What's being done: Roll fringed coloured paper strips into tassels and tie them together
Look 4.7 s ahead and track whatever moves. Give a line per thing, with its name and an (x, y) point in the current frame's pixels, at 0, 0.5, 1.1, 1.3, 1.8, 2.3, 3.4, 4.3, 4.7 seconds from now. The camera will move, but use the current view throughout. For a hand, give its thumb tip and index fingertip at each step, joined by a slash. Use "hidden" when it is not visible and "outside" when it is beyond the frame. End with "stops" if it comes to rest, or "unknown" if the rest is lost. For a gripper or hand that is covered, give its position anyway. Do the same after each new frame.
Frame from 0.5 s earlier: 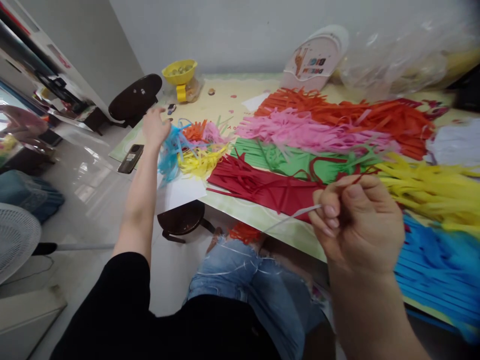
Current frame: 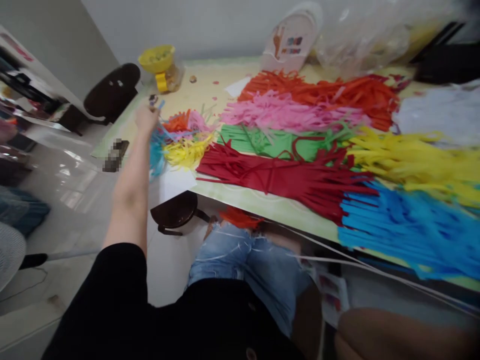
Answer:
red needle with white string: hidden hidden (283, 174) (285, 163) (281, 175) (374, 151) hidden (345, 216) (340, 220)
blue paper tassel: (161, 133) (165, 127) (263, 208) (263, 198) (261, 206) (247, 219) stops

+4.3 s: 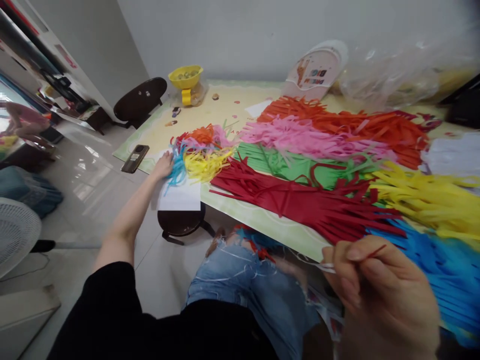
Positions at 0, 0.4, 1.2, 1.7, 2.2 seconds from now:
red needle with white string: (377, 251) (370, 254) (369, 253) (374, 263) (393, 296)
dark red paper tassel: hidden hidden (196, 144) (193, 156) (156, 105)
left hand: (175, 161)/(176, 158) (191, 142)/(195, 142) (187, 145)/(188, 146) (200, 176)/(199, 176) (134, 88)/(131, 98)
right hand: (351, 250)/(349, 260) (341, 249)/(339, 261) (351, 254)/(344, 261) (357, 267)/(348, 271) (356, 285)/(354, 292)

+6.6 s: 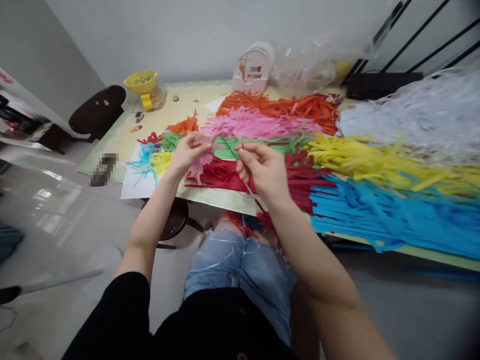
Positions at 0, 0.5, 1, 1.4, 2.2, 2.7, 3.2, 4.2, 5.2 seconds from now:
red needle with white string: (242, 147) (230, 156) (247, 158) (249, 166) (297, 202) hidden hidden hidden (240, 145)
pink paper tassel: (200, 160) (213, 176) (222, 181) (233, 192) (264, 221) stops
yellow paper tassel: (163, 162) (163, 162) (163, 162) (163, 162) (163, 162) (163, 162) (163, 162) (173, 152) (214, 167)
pink paper tassel: (187, 141) (200, 149) (200, 149) (200, 149) (211, 158) (203, 151) stops
left hand: (212, 141)/(203, 137) (222, 161)/(215, 158) (235, 161)/(234, 154) (245, 172)/(247, 164) (209, 162)/(215, 160) (194, 126)/(196, 127) unknown
right hand: (239, 159)/(238, 161) (229, 156)/(231, 159) (242, 158)/(246, 156) (246, 167)/(252, 167) (291, 208)/(285, 213) (261, 250)/(262, 259) (276, 242)/(273, 252) (259, 239)/(259, 248) (233, 145)/(239, 154)

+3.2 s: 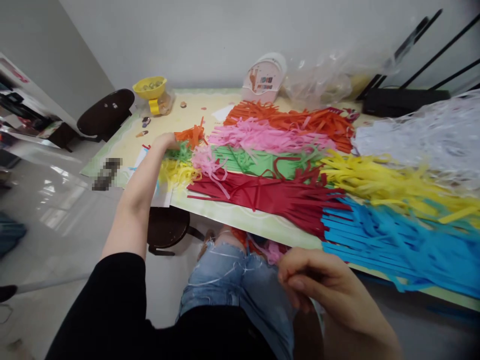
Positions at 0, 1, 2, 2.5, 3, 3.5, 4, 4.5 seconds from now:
red needle with white string: hidden hidden (248, 164) (266, 197) (272, 203) stops
yellow paper tassel: (179, 173) (178, 166) (220, 189) (247, 235) (258, 235) (260, 240) (262, 240) (265, 238)
right hand: (285, 283)/(280, 290) (266, 279)/(264, 283) (241, 165)/(245, 172) (265, 197)/(262, 195) (267, 202)/(270, 200) (267, 202)/(266, 201) stops

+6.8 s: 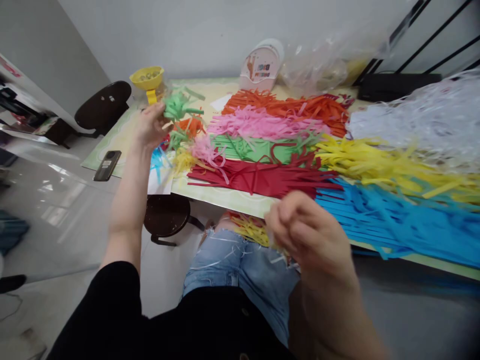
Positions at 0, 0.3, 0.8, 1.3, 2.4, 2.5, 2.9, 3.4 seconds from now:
red needle with white string: hidden hidden (272, 176) (264, 187) hidden hidden hidden (268, 176)
green paper tassel: (178, 106) (225, 173) (240, 205) (242, 213) (257, 235) stops
orange paper tassel: (191, 126) (191, 126) (191, 126) (191, 126) (191, 126) (191, 126) (193, 93) (268, 170)
left hand: (167, 102)/(165, 113) (214, 168)/(211, 176) (258, 192)/(251, 188) (256, 188)/(252, 178) (218, 152)/(222, 156) (205, 128)/(210, 127) (194, 76)/(191, 77) (244, 160)/(239, 154)
right hand: (270, 208)/(266, 203) (241, 182)/(243, 174) (264, 188)/(256, 176) (268, 195)/(257, 185) (301, 282)/(290, 291) unknown

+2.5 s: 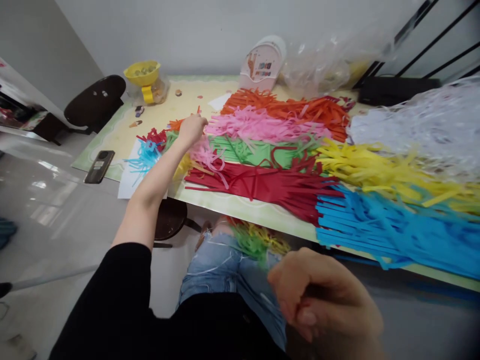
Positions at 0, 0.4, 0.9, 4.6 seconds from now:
red needle with white string: hidden hidden (274, 190) (287, 265)
orange paper tassel: (178, 125) (191, 94) hidden (236, 236)
blue paper tassel: (146, 157) (146, 157) (146, 157) (149, 145)
left hand: (203, 130)/(208, 129) (191, 75)/(189, 76) (249, 174)/(241, 164) (157, 111)/(151, 114)

